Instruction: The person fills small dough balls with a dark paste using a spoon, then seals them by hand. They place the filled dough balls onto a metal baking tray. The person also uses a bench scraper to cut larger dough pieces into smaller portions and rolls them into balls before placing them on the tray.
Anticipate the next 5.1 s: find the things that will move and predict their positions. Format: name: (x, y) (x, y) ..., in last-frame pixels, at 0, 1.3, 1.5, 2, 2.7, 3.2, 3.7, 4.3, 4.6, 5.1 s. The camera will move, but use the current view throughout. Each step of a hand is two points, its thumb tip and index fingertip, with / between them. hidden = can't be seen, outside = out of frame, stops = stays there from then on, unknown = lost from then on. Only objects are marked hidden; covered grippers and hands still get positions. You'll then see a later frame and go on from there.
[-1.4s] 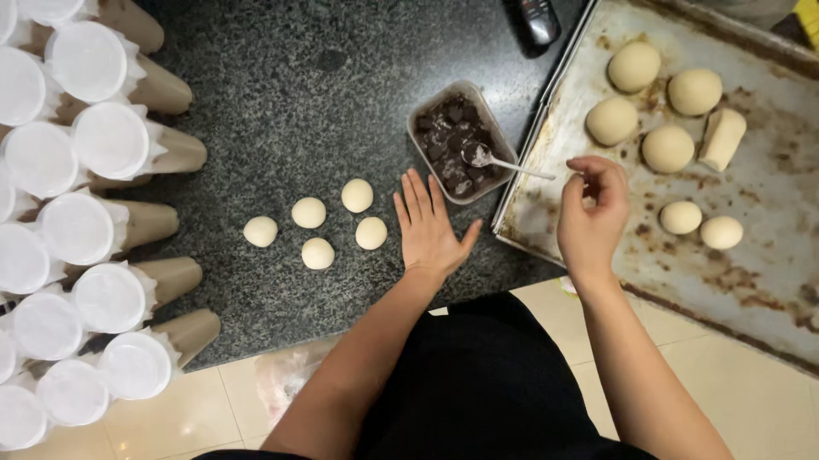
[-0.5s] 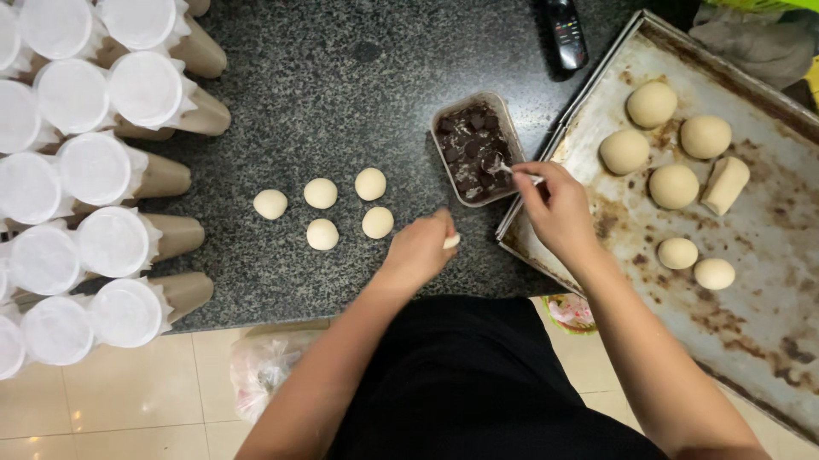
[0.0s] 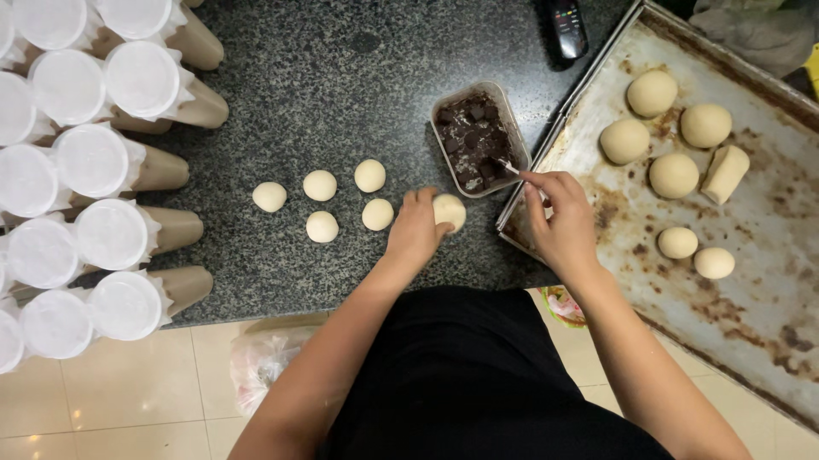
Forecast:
white plastic spoon: (514, 171) hidden hidden (509, 187) (533, 153) (505, 143) (501, 160) (505, 178) (500, 188) (507, 186)
small dough ball: (447, 212) (415, 190) (430, 188) (403, 193) (413, 197) (420, 199) (430, 200) (439, 202) stops
dark chocolate square: hidden hidden (435, 189) (405, 189) (414, 194) (423, 196) (433, 198) (442, 201) stops
left hand: (453, 226)/(435, 189) (408, 176)/(427, 174) (406, 170)/(442, 173) (410, 185)/(414, 174) (401, 182)/(417, 181) (411, 187)/(426, 186) (416, 186)/(434, 186) (422, 185)/(445, 188) stops
right hand: (527, 188)/(522, 175) (456, 170)/(459, 163) (441, 199)/(446, 189) (544, 170)/(541, 149) (546, 147)/(534, 149) (508, 174)/(508, 148) (501, 182)/(504, 167) (510, 178)/(503, 171) (503, 190)/(493, 185) (513, 188)/(500, 181)

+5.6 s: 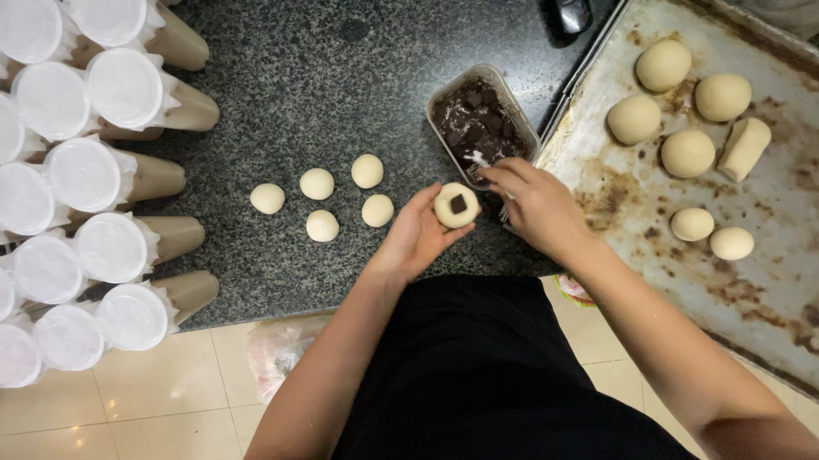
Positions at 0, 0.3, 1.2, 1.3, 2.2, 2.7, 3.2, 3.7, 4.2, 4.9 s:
white plastic spoon: (488, 167) (503, 169) (535, 152) (520, 160) (503, 193) (518, 158) (511, 151) (506, 167) (506, 142) (506, 152)
left hand: (435, 184)/(462, 189) (437, 181)/(470, 186) (434, 181)/(467, 187) (434, 181)/(466, 186) (427, 180)/(464, 186) (426, 180)/(462, 186) (424, 180)/(459, 184) (422, 180)/(458, 185) (424, 180)/(443, 171) (426, 174)/(454, 174)
right hand: (497, 190)/(484, 173) (511, 187)/(496, 173) (524, 157)/(527, 156) (513, 165)/(520, 162) (503, 195)/(490, 191) (536, 152)/(517, 157) (520, 155)/(506, 145) (514, 173)/(499, 165) (502, 145)/(496, 137) (497, 160)/(488, 167)

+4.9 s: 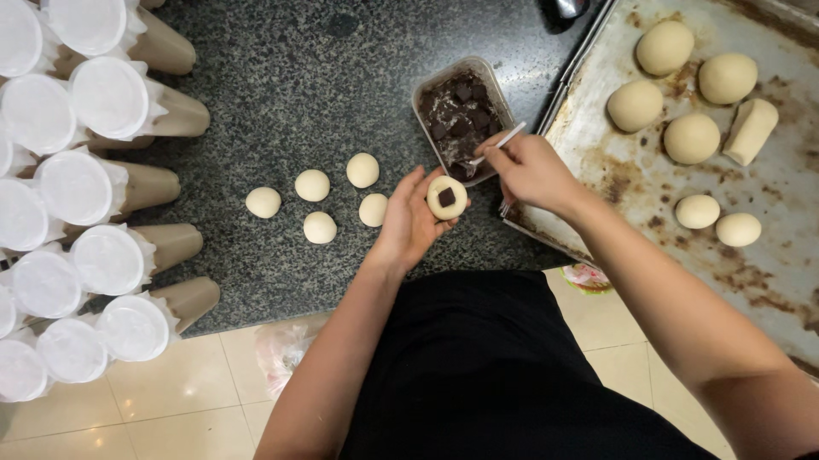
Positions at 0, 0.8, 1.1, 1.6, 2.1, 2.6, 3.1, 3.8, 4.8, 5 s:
white plastic spoon: (499, 143) (529, 137) (525, 158) (500, 193) (498, 200) (502, 196) (525, 171) (471, 171) stops
small dough ball: (445, 197) (434, 176) (439, 171) (434, 162) (430, 164) (432, 168) (425, 167) (440, 207) (464, 232) (461, 239)
dark chocolate square: (447, 197) (442, 171) (446, 167) (443, 157) (437, 162) (434, 166) (422, 163) (439, 204) hidden hidden
left hand: (418, 168)/(448, 167) (421, 178)/(432, 155) (424, 179)/(430, 149) (456, 172)/(423, 137) (450, 169)/(419, 138) (443, 169)/(422, 139) (427, 170)/(414, 144) (425, 204)/(441, 170) (454, 229)/(463, 197) (462, 239)/(469, 206)
right hand: (490, 151)/(481, 158) (533, 134)/(515, 135) (523, 156)/(507, 152) (496, 193)/(483, 174) (495, 200)/(479, 183) (502, 195)/(487, 181) (522, 173)/(515, 154) (486, 219)/(470, 180) (489, 252)/(498, 235) (488, 254)/(496, 240)

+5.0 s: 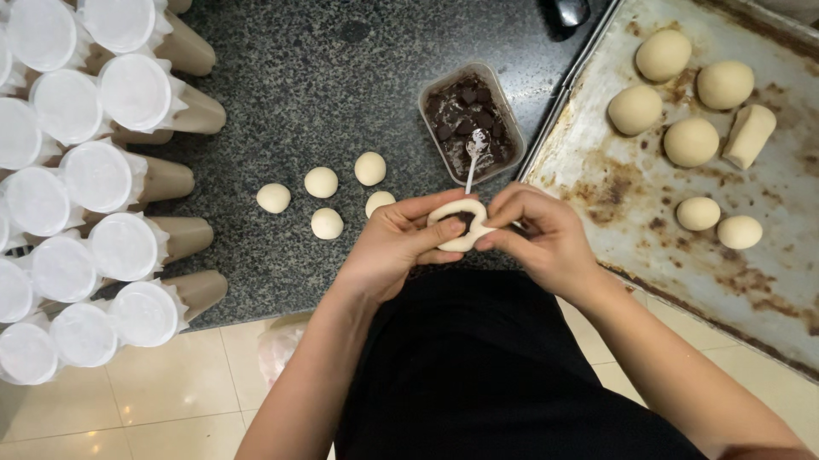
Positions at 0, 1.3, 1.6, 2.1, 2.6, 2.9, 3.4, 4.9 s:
small dough ball: (458, 225) (450, 222) (445, 228) (452, 222) (457, 196) (449, 203) (442, 214) (456, 224)
left hand: (459, 224)/(467, 194) (454, 222)/(458, 162) (446, 229)/(458, 167) (445, 220)/(442, 162) (421, 175)/(465, 161) (410, 175)/(463, 174) (404, 172)/(471, 194) (423, 153)/(474, 250)
right hand: (485, 239)/(492, 225) (467, 227)/(467, 215) (456, 248)/(459, 218) (466, 224)/(466, 209) (466, 219)/(476, 181) (464, 215)/(466, 203) (451, 222)/(457, 203) (465, 223)/(480, 204)

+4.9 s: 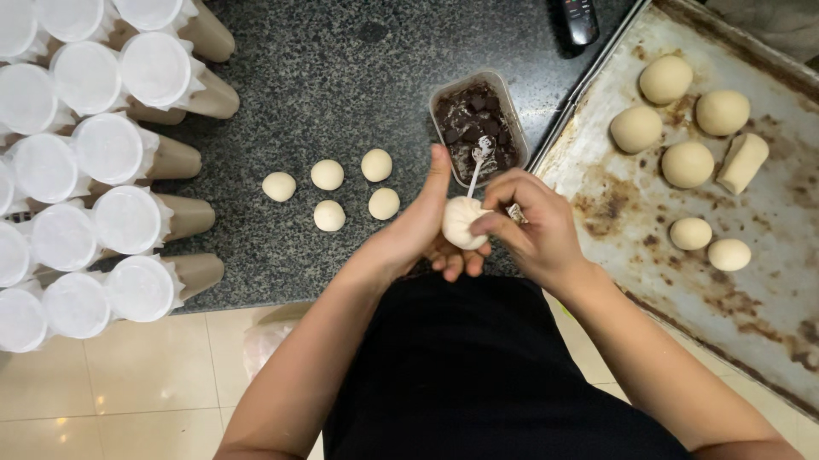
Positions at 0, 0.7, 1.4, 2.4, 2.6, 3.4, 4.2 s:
small dough ball: (465, 222) (404, 248) hidden hidden hidden hidden hidden
left hand: (437, 151)/(479, 249) (375, 200)/(407, 260) (335, 189)/(276, 167) outside outside outside outside
right hand: (473, 222)/(488, 203) (391, 265)/(400, 208) (569, 151)/(571, 153) outside outside outside outside

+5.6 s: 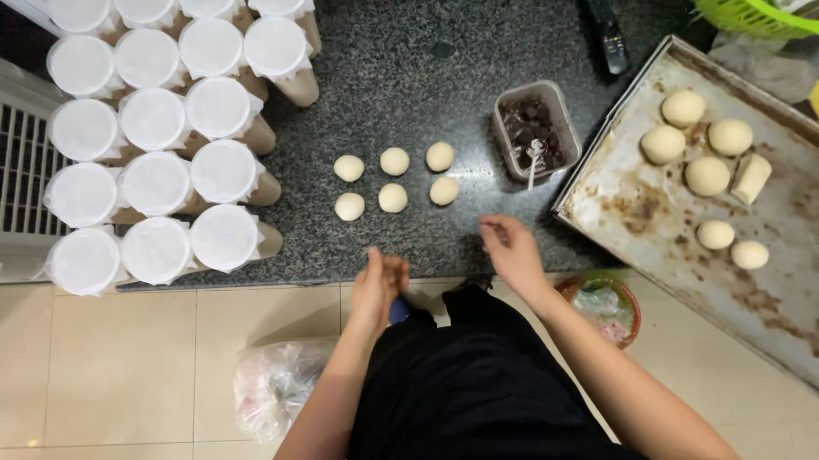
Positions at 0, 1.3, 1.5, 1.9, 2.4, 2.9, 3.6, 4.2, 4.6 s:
small dough ball: (444, 190) (477, 211) (482, 214) (490, 217) (465, 196) (499, 245) outside outside outside
left hand: (380, 251)/(398, 261) (394, 225)/(395, 206) (395, 225)/(395, 205) (397, 226)/(397, 207) (399, 225)/(398, 205) (420, 244)/(417, 223) (678, 228)/(698, 203) (671, 235)/(684, 209) (665, 230)/(677, 205)
right hand: (485, 227)/(481, 217) (440, 230)/(437, 214) (471, 218)/(471, 205) (479, 217)/(480, 200) (453, 194)/(463, 170) (498, 259)/(530, 225) outside outside outside

